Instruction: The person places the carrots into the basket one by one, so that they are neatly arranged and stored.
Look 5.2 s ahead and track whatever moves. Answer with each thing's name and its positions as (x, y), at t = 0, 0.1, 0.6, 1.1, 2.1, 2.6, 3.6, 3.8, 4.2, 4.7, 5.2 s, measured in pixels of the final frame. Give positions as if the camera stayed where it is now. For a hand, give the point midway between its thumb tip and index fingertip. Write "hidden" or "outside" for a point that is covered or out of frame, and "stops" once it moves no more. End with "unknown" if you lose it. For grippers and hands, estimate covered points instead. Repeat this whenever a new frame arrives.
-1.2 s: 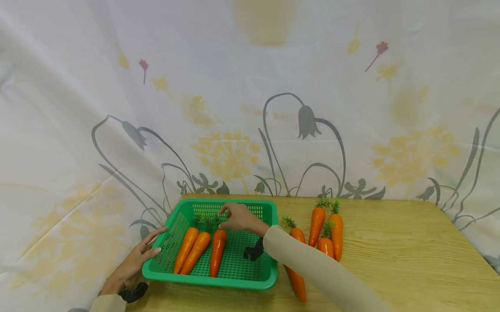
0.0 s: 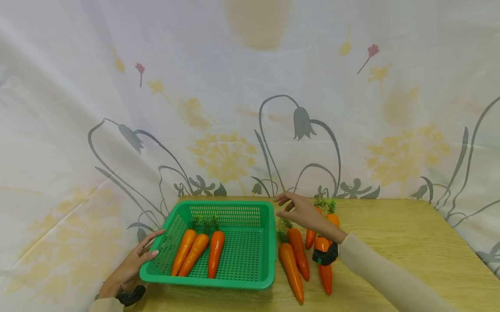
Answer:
light orange toy carrot: (334, 225) (334, 225) (334, 225) (334, 225) (333, 235) (338, 237) (346, 237) (348, 235) (350, 229) (349, 224) (339, 222)
right hand: (277, 207) (282, 207) (307, 211) (323, 217) (328, 218) (332, 220) (341, 219) (343, 215) (344, 208) (344, 203) (335, 201)

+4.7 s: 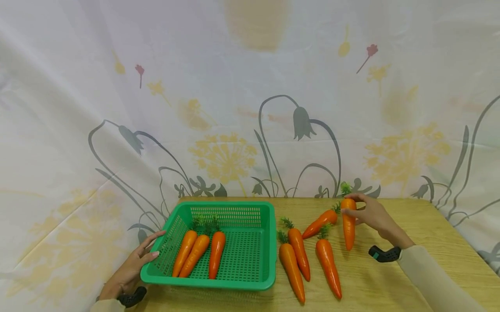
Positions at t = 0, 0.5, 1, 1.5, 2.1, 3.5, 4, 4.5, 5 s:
light orange toy carrot: (348, 223) (339, 221) (320, 218) (302, 220) (282, 223) (238, 243) (230, 252) (227, 254) (227, 255)
right hand: (344, 203) (335, 201) (317, 200) (298, 201) (278, 204) (233, 225) (226, 235) stops

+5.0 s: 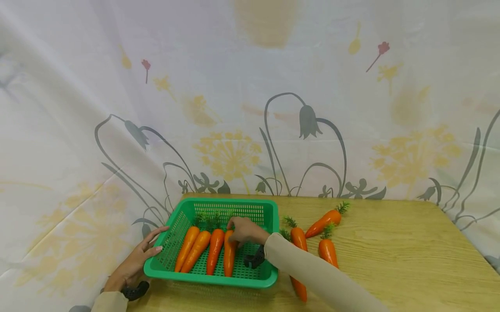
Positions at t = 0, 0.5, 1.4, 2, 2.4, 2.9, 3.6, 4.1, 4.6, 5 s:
red-orange toy carrot: (329, 256) (329, 256) (329, 256) (329, 256) (329, 256) (329, 256) (334, 266) (336, 268) (337, 268) (336, 261)
right hand: (230, 234) (235, 220) (285, 208) (313, 218) (326, 228) (333, 237) (327, 245) (323, 247) (326, 244) (325, 237)

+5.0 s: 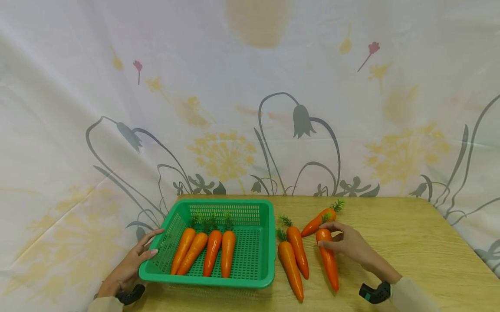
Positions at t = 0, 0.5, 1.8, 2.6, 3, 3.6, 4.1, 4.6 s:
red-orange toy carrot: (327, 257) (320, 246) (278, 230) (250, 233) (243, 243) (236, 247) (240, 253) (240, 253)
right hand: (321, 235) (315, 223) (274, 209) (248, 213) (241, 222) (236, 229) (238, 236) (240, 233)

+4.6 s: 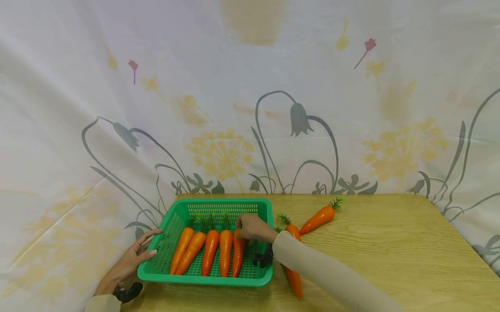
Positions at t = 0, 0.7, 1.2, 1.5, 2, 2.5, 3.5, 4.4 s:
right hand: (239, 232) (251, 209) (270, 201) (285, 199) (315, 201) (328, 205) (324, 211) (325, 209)

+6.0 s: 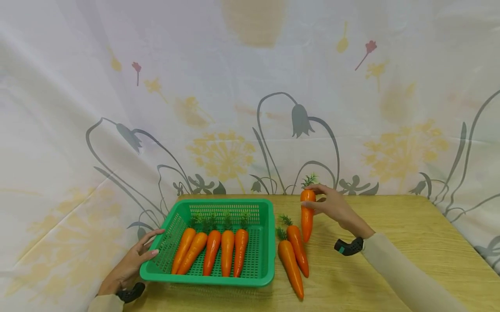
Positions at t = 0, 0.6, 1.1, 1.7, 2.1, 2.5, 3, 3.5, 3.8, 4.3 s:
red-orange toy carrot: (307, 214) (292, 212) (270, 214) (242, 223) (225, 232) (209, 239) (184, 246) (178, 247) stops
right hand: (306, 196) (290, 193) (267, 195) (239, 205) (223, 212) (208, 220) (187, 228) (182, 229) (182, 228) (191, 218)

